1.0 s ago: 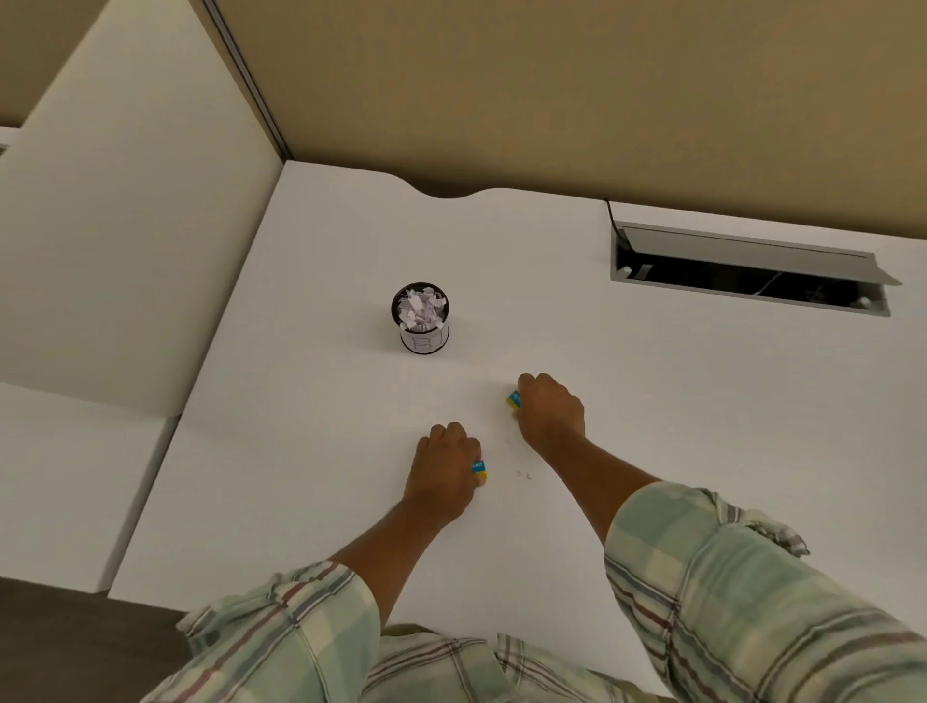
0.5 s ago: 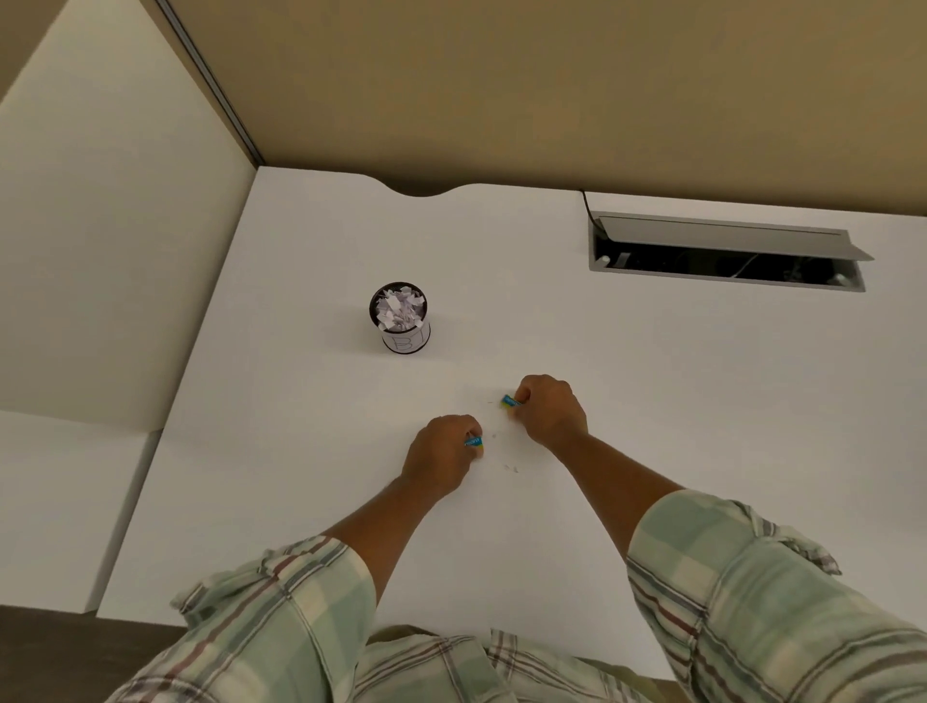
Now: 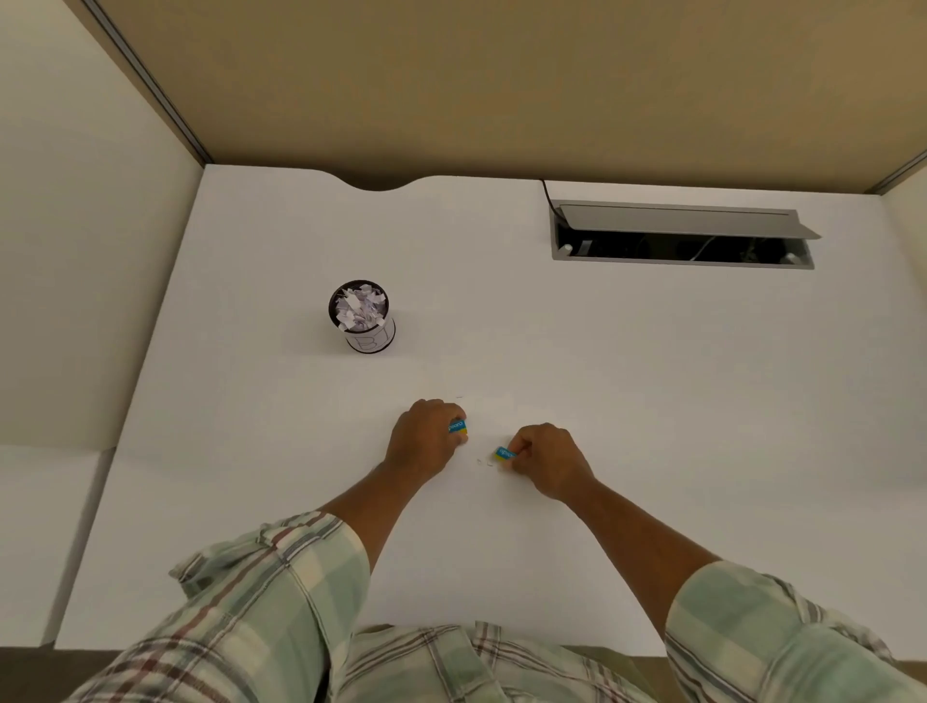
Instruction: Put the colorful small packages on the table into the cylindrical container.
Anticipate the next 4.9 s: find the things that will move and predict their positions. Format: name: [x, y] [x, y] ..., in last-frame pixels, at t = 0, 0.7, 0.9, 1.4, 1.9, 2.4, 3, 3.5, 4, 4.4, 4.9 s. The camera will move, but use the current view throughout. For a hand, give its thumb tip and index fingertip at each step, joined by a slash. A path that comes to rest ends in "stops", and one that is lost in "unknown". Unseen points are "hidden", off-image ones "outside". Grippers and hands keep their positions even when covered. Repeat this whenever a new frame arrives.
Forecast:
small blue and yellow package: [458, 429] [463, 427] [445, 425] [353, 343] [330, 294] [352, 310] [352, 312] [344, 315] stops
small blue and yellow package: [503, 455] [485, 467] [486, 466] [441, 339] [373, 299] [361, 311] stops
left hand: [464, 429]/[460, 415] [456, 431]/[454, 421] [443, 431]/[441, 425] [368, 342]/[363, 340] [331, 300]/[337, 304] [341, 311]/[346, 307] [340, 308]/[347, 309] [371, 347]/[372, 341] [468, 455]/[461, 435] [475, 463]/[467, 442] [469, 448]/[468, 453]
right hand: [511, 464]/[513, 461] [496, 466]/[496, 461] [493, 464]/[498, 463] [448, 346]/[459, 354] [397, 300]/[389, 302] [380, 300]/[376, 308] [380, 301]/[372, 304] [461, 347]/[458, 350] [468, 394]/[467, 392] [466, 392]/[464, 391] [482, 395]/[476, 400]

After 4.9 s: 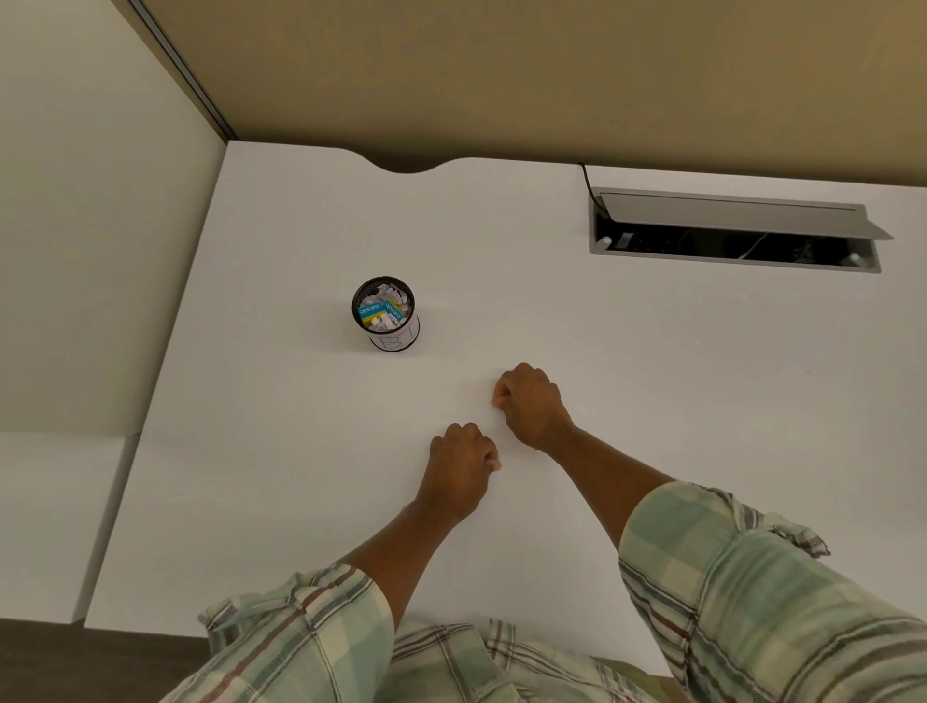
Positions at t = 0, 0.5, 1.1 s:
left hand: [494, 453]/[492, 457] [400, 347]/[400, 348] [366, 304]/[371, 300]
right hand: [509, 398]/[503, 402] [445, 348]/[450, 351] [406, 286]/[400, 289]

